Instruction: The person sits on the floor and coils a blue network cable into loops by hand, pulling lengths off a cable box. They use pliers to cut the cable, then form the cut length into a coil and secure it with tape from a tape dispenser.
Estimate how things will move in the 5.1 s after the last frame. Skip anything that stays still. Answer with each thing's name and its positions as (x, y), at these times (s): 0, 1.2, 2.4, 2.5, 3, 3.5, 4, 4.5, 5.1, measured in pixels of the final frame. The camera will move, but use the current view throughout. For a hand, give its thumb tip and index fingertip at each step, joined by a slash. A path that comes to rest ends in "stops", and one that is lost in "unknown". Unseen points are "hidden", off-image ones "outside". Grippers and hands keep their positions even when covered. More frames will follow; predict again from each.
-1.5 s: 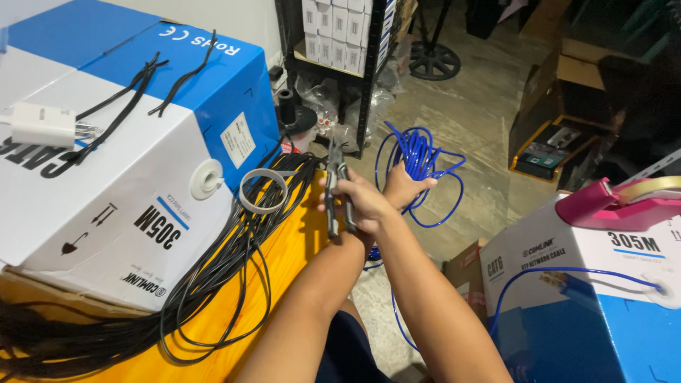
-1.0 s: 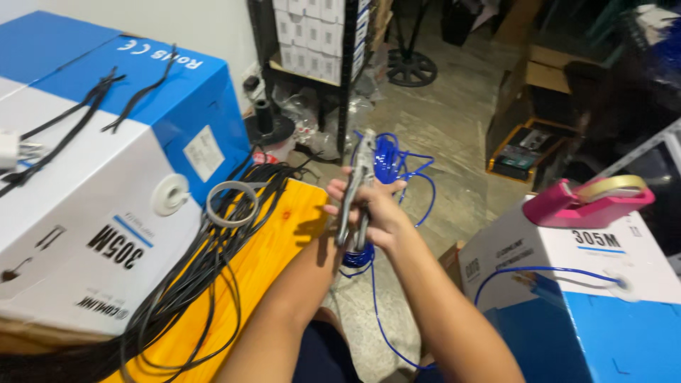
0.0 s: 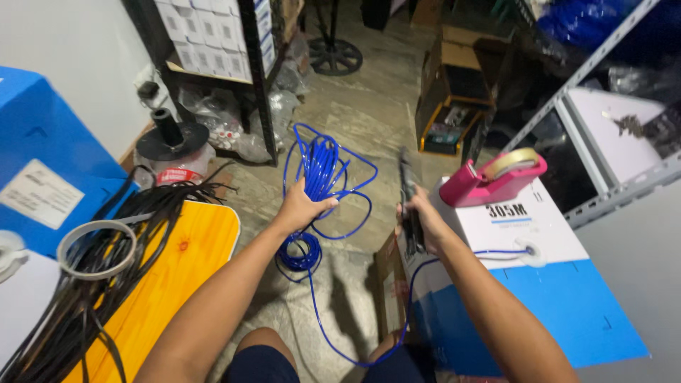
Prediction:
black-handled pliers: (409, 202) (397, 202) (390, 190) (391, 189) (389, 186) (392, 183) (388, 196) (383, 197) (382, 199)
large coil of blue network cable: (320, 176) (335, 166) (327, 181) (328, 183) (320, 176) (326, 173) (325, 152) (329, 152) (336, 153)
left hand: (335, 201)/(323, 185) (355, 190)/(341, 178) (350, 195)/(335, 185) (352, 195)/(339, 189) (345, 181)/(335, 183) (352, 186)/(344, 184) (347, 182)/(333, 172) (350, 183)/(333, 174) (355, 188)/(337, 175)
right hand: (408, 206)/(404, 188) (391, 206)/(386, 197) (386, 206)/(380, 191) (386, 204)/(381, 191) (390, 216)/(369, 192) (397, 217)/(375, 188) (395, 228)/(382, 196) (394, 231)/(378, 204) (397, 235)/(377, 201)

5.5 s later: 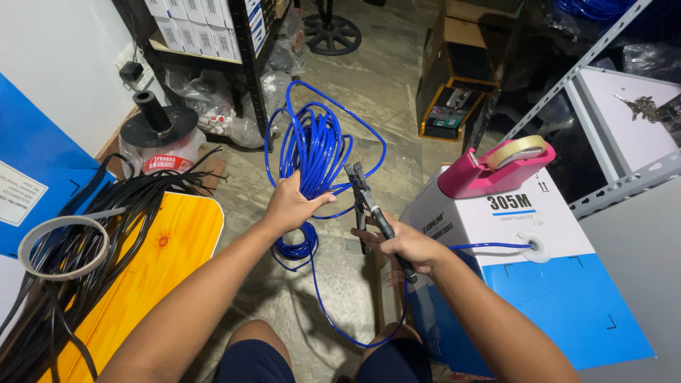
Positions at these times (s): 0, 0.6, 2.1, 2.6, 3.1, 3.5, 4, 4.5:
black-handled pliers: (367, 209) (366, 209) (372, 211) (370, 211) (372, 215) (375, 216) (376, 214) (389, 203)
large coil of blue network cable: (313, 154) (315, 156) (323, 159) (323, 159) (330, 161) (336, 162) stops
left hand: (335, 198)/(311, 182) (337, 200)/(315, 181) (341, 197)/(326, 178) (340, 197)/(323, 180) (346, 199)/(333, 176) (352, 199)/(338, 177) (353, 198)/(336, 180) (359, 199)/(341, 181)
right hand: (388, 254)/(360, 210) (380, 250)/(361, 213) (389, 252)/(368, 216) (386, 252)/(369, 213) (371, 242)/(366, 236) (370, 233)/(364, 232) (364, 227)/(367, 233) (375, 213)/(379, 220)

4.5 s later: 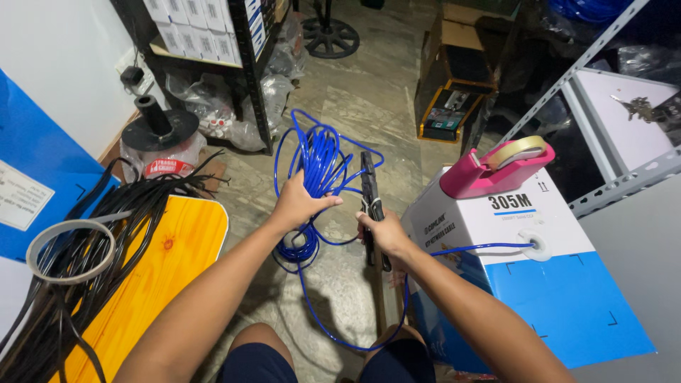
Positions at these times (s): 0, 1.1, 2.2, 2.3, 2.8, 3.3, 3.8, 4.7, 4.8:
black-handled pliers: (372, 204) (383, 205) (372, 211) (372, 210) (370, 210) (368, 212) (369, 213) (361, 217) (361, 217)
large coil of blue network cable: (318, 166) (323, 149) (308, 159) (310, 160) (305, 162) (303, 167) (305, 170) (307, 179) (305, 178)
left hand: (340, 200)/(323, 182) (350, 186)/(330, 164) (336, 202)/(312, 184) (337, 204)/(314, 186) (331, 202)/(309, 188) (328, 199)/(311, 185) (329, 203)/(310, 189) stops
right hand: (358, 214)/(362, 222) (380, 210)/(367, 216) (368, 219)/(356, 220) (368, 218)/(357, 221) (367, 222)/(357, 221) (364, 221)/(353, 223) (360, 214)/(361, 230) (351, 218)/(350, 233) (351, 220)/(347, 232)

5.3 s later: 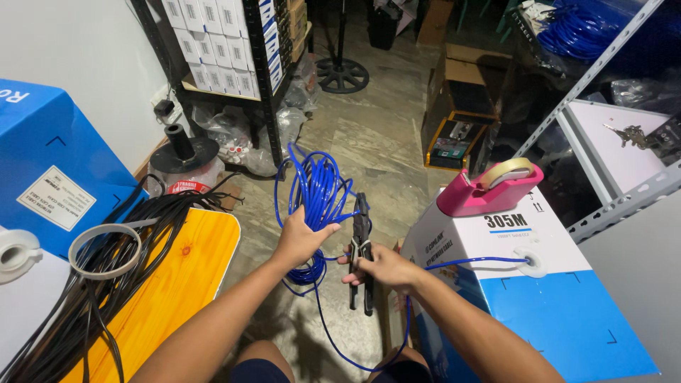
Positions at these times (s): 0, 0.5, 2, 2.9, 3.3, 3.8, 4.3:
large coil of blue network cable: (316, 196) (315, 196) (309, 201) (315, 206) stops
left hand: (337, 226)/(321, 210) (334, 225)/(323, 209) (331, 226)/(318, 214) (330, 234)/(319, 217) (327, 235)/(319, 218) (327, 233)/(318, 223) (331, 235)/(321, 225)
right hand: (357, 259)/(344, 252) (360, 259)/(347, 247) (343, 237)/(347, 258) (348, 272)/(335, 257) (344, 269)/(333, 252) (344, 258)/(337, 254) (339, 242)/(346, 265)

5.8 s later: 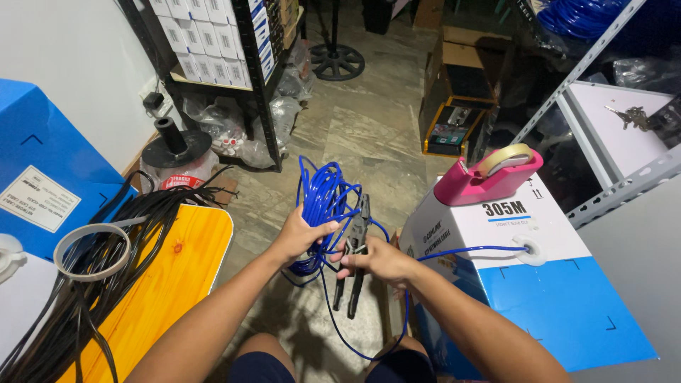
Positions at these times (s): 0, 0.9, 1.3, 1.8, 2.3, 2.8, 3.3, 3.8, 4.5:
black-handled pliers: (355, 247) (354, 250) (356, 249) (357, 245) (357, 237) (361, 239) (367, 220) (363, 238) (370, 232)
large coil of blue network cable: (322, 204) (325, 205) (323, 204) (323, 203) (315, 198) (317, 198) (305, 195) (276, 186) (296, 204)
left hand: (337, 225)/(331, 217) (339, 227)/(332, 222) (338, 228)/(332, 221) (337, 227)/(331, 216) (334, 221)/(323, 210) (334, 222)/(323, 213) (324, 214)/(313, 210) (299, 194)/(291, 198) (311, 211)/(305, 206)
right hand: (344, 257)/(340, 250) (344, 257)/(339, 258) (350, 262)/(337, 251) (354, 257)/(339, 243) (348, 244)/(345, 242) (344, 232)/(347, 252) (349, 210)/(352, 230) (359, 216)/(352, 234) (364, 239)/(358, 229)

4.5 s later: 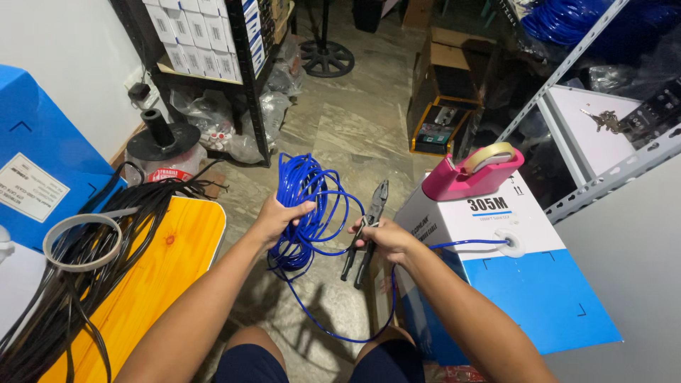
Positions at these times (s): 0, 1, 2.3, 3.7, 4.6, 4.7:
black-handled pliers: (368, 227) (366, 225) (371, 229) (353, 227) (340, 215) (340, 215)
large coil of blue network cable: (299, 199) (321, 207) (325, 213) (283, 207) (272, 216) (270, 215)
left hand: (313, 206)/(307, 201) (326, 226)/(325, 213) (332, 231)/(332, 222) (297, 203)/(291, 205) (292, 213)/(286, 214) (291, 213)/(285, 215)
right hand: (361, 234)/(356, 224) (349, 234)/(341, 227) (355, 221)/(348, 223) (336, 226)/(342, 216) (330, 201)/(340, 196) (331, 202)/(340, 197)

